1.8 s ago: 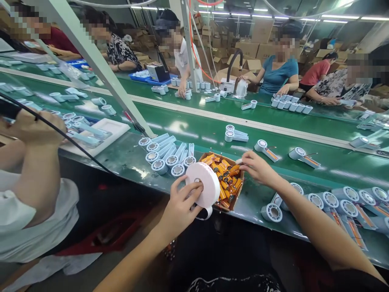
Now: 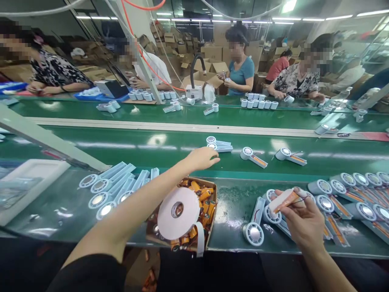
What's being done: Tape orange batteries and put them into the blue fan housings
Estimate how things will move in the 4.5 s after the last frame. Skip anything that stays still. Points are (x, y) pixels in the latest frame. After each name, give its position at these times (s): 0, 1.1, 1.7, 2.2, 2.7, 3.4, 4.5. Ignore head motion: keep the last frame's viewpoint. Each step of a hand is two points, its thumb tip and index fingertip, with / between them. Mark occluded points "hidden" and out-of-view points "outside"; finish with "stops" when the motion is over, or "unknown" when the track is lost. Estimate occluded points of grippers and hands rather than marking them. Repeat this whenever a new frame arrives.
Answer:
white tape roll: (178, 213) (178, 213) (178, 213) (177, 213) (159, 219) (151, 231) (200, 251)
orange battery: (287, 200) (231, 159) (232, 164) (236, 166) (243, 168) stops
orange battery: hidden hidden hidden hidden hidden (193, 188) (236, 235)
blue fan housing: (220, 148) (227, 160) (229, 161) (228, 155) (234, 165) stops
left hand: (216, 162)/(214, 162) (230, 155)/(227, 155) (234, 155)/(230, 154) (196, 202)/(193, 197) (154, 237)/(158, 222) (147, 252)/(151, 238) (209, 274)/(212, 264)
right hand: (282, 208)/(290, 194) (230, 163)/(230, 158) (228, 167)/(232, 163) (235, 165)/(235, 163) outside (192, 195)/(190, 192) (235, 234)/(244, 213)

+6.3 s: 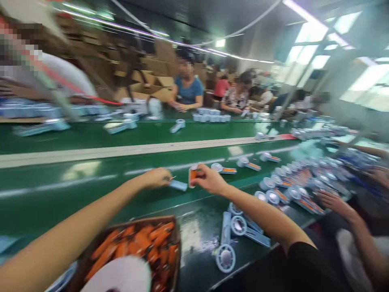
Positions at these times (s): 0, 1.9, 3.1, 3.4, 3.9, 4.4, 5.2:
white tape roll: (119, 281) outside outside outside outside outside outside
orange battery: (193, 176) (216, 175) stops
orange battery: hidden hidden (77, 278) (93, 253) outside outside (267, 214)

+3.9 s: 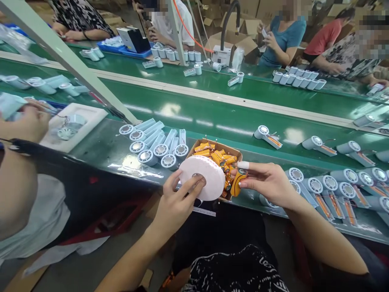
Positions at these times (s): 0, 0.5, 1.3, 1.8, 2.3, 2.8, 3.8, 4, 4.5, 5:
white tape roll: (201, 178) (206, 172) (196, 165) (196, 164) (196, 164) (196, 164) (196, 164) (196, 164) (196, 165) (166, 161)
orange battery: (237, 182) (241, 179) (370, 193) (358, 184) (349, 175) (242, 121) (245, 133) (248, 134) (261, 136) (261, 136)
blue fan housing: (267, 200) (267, 200) (267, 200) (275, 189) (232, 128) (234, 130) (242, 130) (244, 129) (254, 130) (254, 130)
left hand: (188, 190)/(203, 181) (193, 185)/(212, 177) (209, 182)/(212, 163) (272, 200)/(266, 190) (222, 127)/(227, 131) (232, 126)/(233, 126) (241, 126)/(239, 125) (238, 132)/(238, 126) (192, 182)/(198, 169) (182, 180)/(174, 164)
right hand: (239, 185)/(234, 170) (237, 183)/(227, 168) (353, 193)/(371, 185) unknown

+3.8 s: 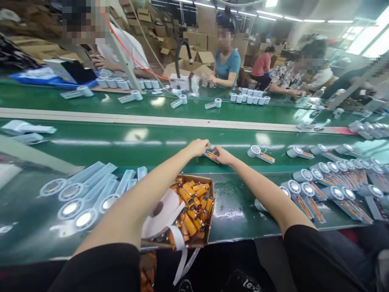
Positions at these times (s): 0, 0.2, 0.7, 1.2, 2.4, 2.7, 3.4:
white tape roll: (160, 213) (160, 213) (157, 214) (110, 226) (161, 227) (159, 229) (157, 228)
orange battery: (212, 155) (216, 155) (214, 175) stops
blue fan housing: (210, 152) (210, 152) (206, 170) stops
left hand: (209, 147)/(207, 146) (205, 156)/(205, 149) (154, 239)/(160, 220) (136, 246)/(125, 224) (158, 246)/(161, 240) (158, 245)/(161, 242) (164, 242)/(174, 244)
right hand: (213, 157)/(212, 150) (215, 156)/(219, 147) (188, 262)/(194, 245) (188, 265)/(198, 261) (174, 225)/(179, 232) (179, 223)/(183, 229) (180, 243)/(194, 248)

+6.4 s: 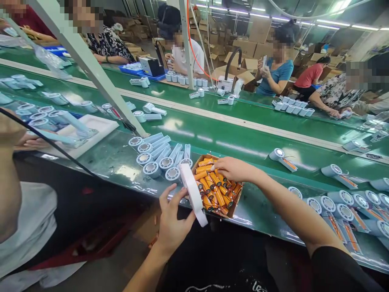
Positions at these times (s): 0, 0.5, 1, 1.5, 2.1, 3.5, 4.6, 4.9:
white tape roll: (190, 183) (195, 187) (207, 187) (230, 203) (269, 252) (226, 187) stops
orange battery: (207, 168) (231, 169) (251, 176) (299, 193) outside (321, 176) (257, 155) (260, 155)
blue fan housing: (299, 214) (299, 214) (299, 214) (299, 214) (299, 214) (244, 150) (251, 152) (252, 151)
right hand: (220, 173)/(214, 175) (226, 166)/(219, 165) (232, 182)/(230, 182) (276, 193)/(276, 183) (369, 218)/(365, 212) (304, 186)/(308, 177) (252, 154)/(250, 156) (246, 157)/(249, 155)

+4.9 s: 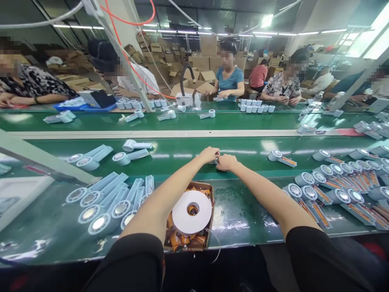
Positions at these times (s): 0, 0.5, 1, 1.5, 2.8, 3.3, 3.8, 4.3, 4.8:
white tape roll: (192, 212) (190, 213) (170, 225) (165, 225) (175, 232) (179, 231) (177, 217) (184, 224) (184, 224)
orange battery: (227, 164) (237, 164) (246, 164) stops
orange battery: hidden hidden hidden hidden (199, 204) (211, 200) (275, 195) (328, 239) (325, 234)
blue fan housing: (217, 161) (215, 160) (240, 159) stops
blue fan housing: (270, 198) (270, 198) (270, 198) (270, 198) (270, 198) (270, 198) (270, 198) (276, 204) (237, 173)
left hand: (221, 157)/(219, 156) (185, 233)/(193, 212) (175, 253)/(172, 231) (158, 243)/(163, 232) (162, 250)/(177, 236) (174, 246)/(184, 235) (173, 244)/(186, 225) (266, 209)/(262, 203) (227, 169)/(231, 174)
right hand: (215, 167)/(218, 164) (215, 172)/(219, 169) (199, 253)/(212, 247) outside (200, 203)/(194, 203) (205, 213)/(207, 197) (276, 197)/(284, 183) (321, 237)/(334, 232) (320, 234)/(331, 228)

